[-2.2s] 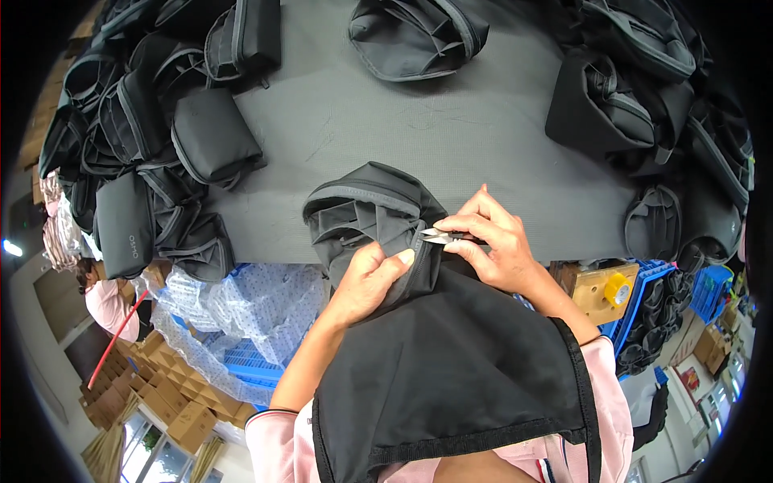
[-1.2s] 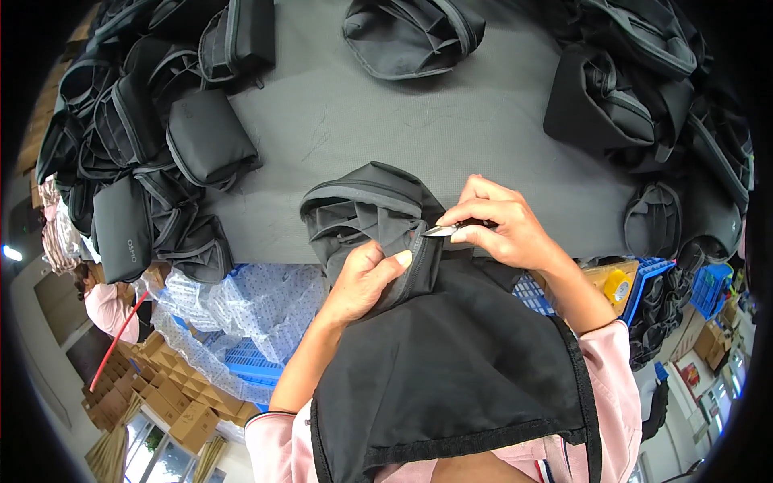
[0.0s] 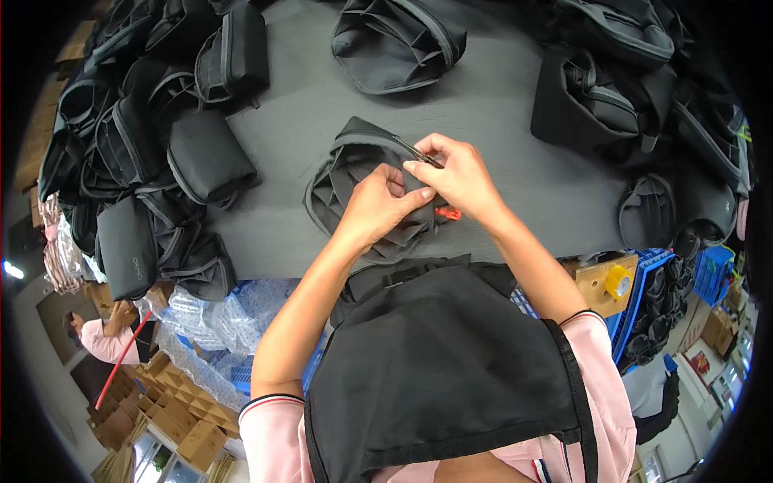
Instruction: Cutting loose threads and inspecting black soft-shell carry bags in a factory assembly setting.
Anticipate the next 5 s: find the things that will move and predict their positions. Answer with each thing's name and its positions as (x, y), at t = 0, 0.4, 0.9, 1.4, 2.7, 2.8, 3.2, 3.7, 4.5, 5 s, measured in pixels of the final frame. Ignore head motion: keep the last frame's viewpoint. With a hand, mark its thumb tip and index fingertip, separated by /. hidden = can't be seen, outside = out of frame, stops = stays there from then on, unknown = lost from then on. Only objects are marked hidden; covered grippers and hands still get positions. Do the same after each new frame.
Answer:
thread snips with orange cord: (422, 156) (470, 191) (452, 209) (462, 191) (455, 166) (452, 163) (477, 160) (443, 162) (477, 183) (461, 190)
black zippered pouch: (368, 191) (378, 195) (380, 195) (384, 182) (375, 153) (375, 154) (373, 155) (374, 173) (399, 195) (396, 206)
left hand: (430, 194)/(405, 186) (420, 179)/(403, 172) (420, 178)/(404, 172) (426, 193)/(399, 185) (420, 149)/(407, 151) (421, 149)/(408, 152) (418, 153)/(407, 153) (423, 191)/(413, 182) (444, 208)/(435, 195) (435, 227)/(436, 209)
right hand: (409, 166)/(416, 159) (461, 192)/(466, 178) (452, 218)/(454, 200) (437, 201)/(444, 191) (461, 173)/(461, 159) (459, 170)/(456, 156) (458, 165)/(463, 149) (432, 166)/(444, 159) (470, 191)/(476, 170) (473, 199)/(473, 181)

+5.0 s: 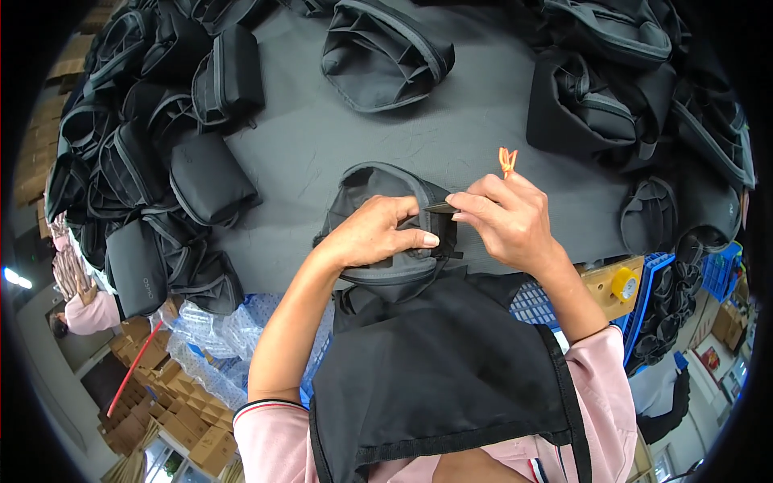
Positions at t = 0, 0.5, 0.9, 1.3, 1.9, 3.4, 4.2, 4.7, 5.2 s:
thread snips with orange cord: (449, 209) (463, 205) (457, 235) (458, 237) (474, 233) (474, 181) (468, 220) (453, 202) (453, 209)
black zippered pouch: (386, 227) (388, 225) (387, 226) (386, 226) (312, 225) (169, 91) stops
black zippered pouch: (384, 58) (384, 58) (384, 58) (384, 58) (384, 58) (358, 170) (365, 172) stops
left hand: (427, 244)/(429, 225) (427, 213)/(417, 215) (419, 209)/(414, 203) (418, 208)/(416, 197) (273, 184)/(283, 189) (398, 186)/(386, 181) (415, 185)/(394, 195) stops
right hand: (463, 217)/(460, 200) (462, 212)/(463, 197) (454, 246)/(454, 225) (452, 244)/(455, 228) (462, 249)/(464, 225) (439, 178)/(444, 184) (456, 221)/(462, 206) (454, 213)/(454, 195) (454, 215)/(456, 201)

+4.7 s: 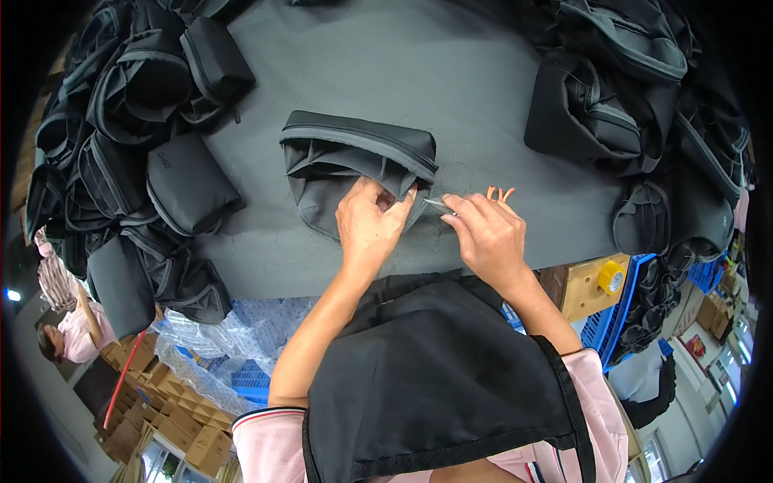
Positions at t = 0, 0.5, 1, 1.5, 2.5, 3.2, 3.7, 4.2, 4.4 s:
thread snips with orange cord: (449, 206) (451, 215) (430, 227) (434, 229) (453, 209) (443, 240) (464, 241) (445, 239) (441, 231)
black zippered pouch: (359, 171) (355, 171) (356, 166) (357, 162) (362, 205) (356, 202) (354, 200) (353, 228) (353, 227)
left hand: (414, 191)/(388, 202) (411, 186)/(383, 200) (407, 172)/(382, 187) (406, 174)/(382, 180) (418, 268)/(415, 256) (423, 252)/(413, 236) (417, 250)/(405, 235) (401, 242)/(397, 219) (406, 244)/(403, 219)
right hand: (450, 217)/(452, 199) (451, 221)/(454, 207) (426, 235)/(430, 215) (429, 235)/(431, 217) (436, 234)/(432, 221) (446, 246)/(450, 231) (446, 242)/(451, 223) (436, 247)/(436, 229) (431, 242)/(432, 222)

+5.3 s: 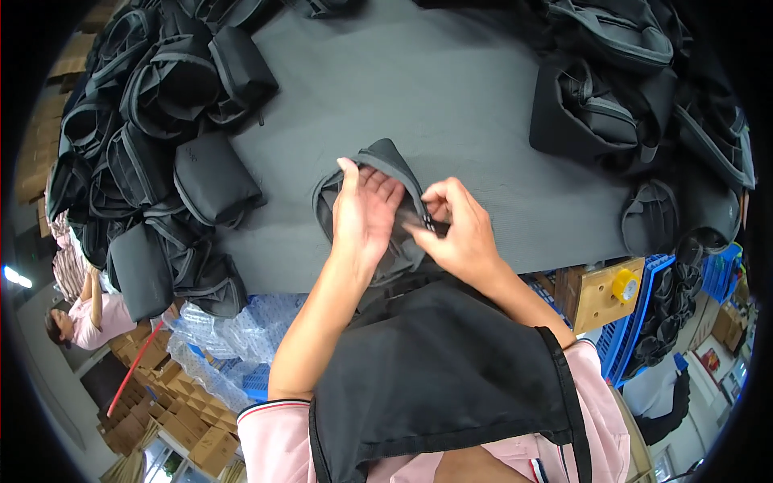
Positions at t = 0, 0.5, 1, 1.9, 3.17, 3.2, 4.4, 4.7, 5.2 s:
thread snips with orange cord: (424, 214) (410, 154) (484, 190) (446, 221) (450, 217) (451, 215) (463, 220) (459, 206) (453, 229)
black zippered pouch: (368, 211) (368, 223) (379, 225) (377, 227) (376, 225) stops
left hand: (351, 158)/(383, 162) (419, 207)/(392, 206) (429, 189)/(413, 196) (423, 188)/(412, 204) (422, 183)/(413, 200) (422, 182)/(413, 199) (423, 182)/(414, 200) (425, 182)/(414, 201) (431, 246)/(404, 223)
right hand: (415, 226)/(431, 197) (388, 166)/(392, 159) (449, 195)/(451, 188) (448, 228)/(442, 212) (448, 222)/(444, 206) (445, 223)/(442, 207) (444, 224)/(451, 210) (440, 203)/(446, 206) (441, 229)/(447, 223)

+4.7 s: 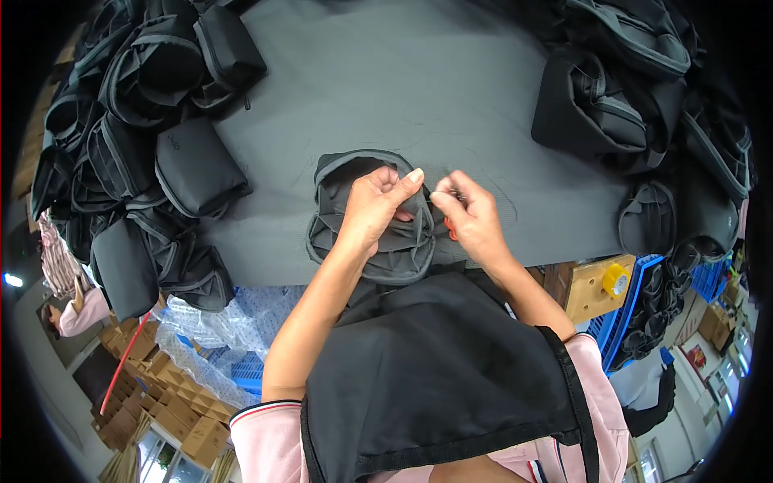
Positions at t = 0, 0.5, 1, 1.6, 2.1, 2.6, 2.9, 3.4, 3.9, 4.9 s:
thread snips with orange cord: (457, 197) (449, 222) (446, 197) (441, 215) (451, 212) (429, 181) (434, 188) (468, 224) (448, 230) (436, 256)
black zippered pouch: (371, 216) (371, 212) (363, 211) (364, 214) (367, 215) (362, 215) (366, 218) (382, 243) stops
left hand: (422, 171)/(409, 190) (427, 239)/(398, 214) (403, 214)/(393, 208) (411, 202)/(397, 202) (412, 201)/(398, 204) (413, 227)/(401, 219) (433, 227)/(416, 215) (423, 243)/(425, 215) (426, 251)/(421, 234) (407, 233)/(416, 217)
right hand: (437, 193)/(443, 197) (438, 221)/(443, 214) (428, 210)/(426, 205) (449, 225)/(447, 209) (460, 219)/(445, 212) (412, 206)/(427, 189) (429, 190)/(435, 183) (455, 231)/(462, 208) (448, 238)/(448, 219) (439, 262)/(439, 246)

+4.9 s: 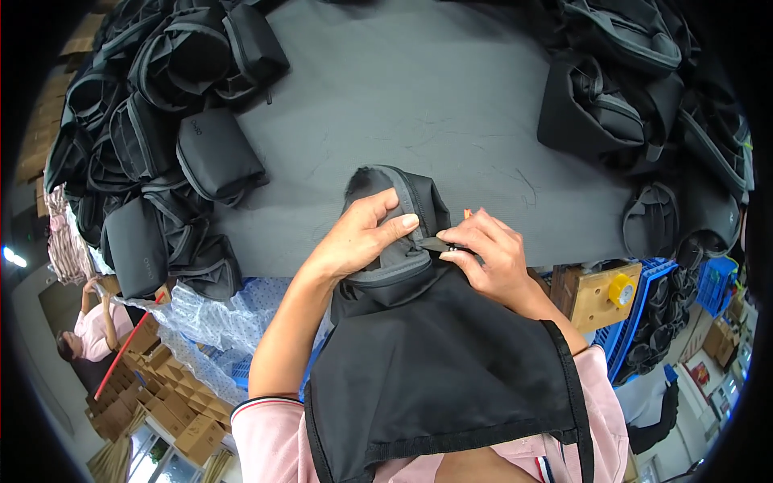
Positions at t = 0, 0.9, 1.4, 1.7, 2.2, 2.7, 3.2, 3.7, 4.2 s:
thread snips with orange cord: (444, 245) (477, 262) (507, 206) (604, 167) (633, 153) (571, 203) (447, 134) (431, 157) (410, 176)
black zippered pouch: (391, 234) (411, 233) (80, 147) (99, 157) stops
black zippered pouch: (617, 116) (617, 116) (617, 116) (617, 116) (612, 117) (480, 146) (384, 197) (336, 160) (332, 203)
left hand: (417, 219)/(426, 207) (396, 201)/(414, 210) (81, 194)/(68, 193) (112, 209)/(88, 214) (398, 136)/(416, 88) (455, 206)/(476, 190) (344, 210)/(358, 211) (360, 219)/(367, 181) (377, 228)/(370, 211)
right hand: (447, 252)/(448, 235) (468, 257)/(469, 241) (502, 194)/(501, 179) (585, 144)/(586, 136) (620, 147)/(627, 135) (552, 190)/(546, 194) (430, 139)/(423, 136) (408, 165)/(403, 177) (386, 202)/(396, 193)

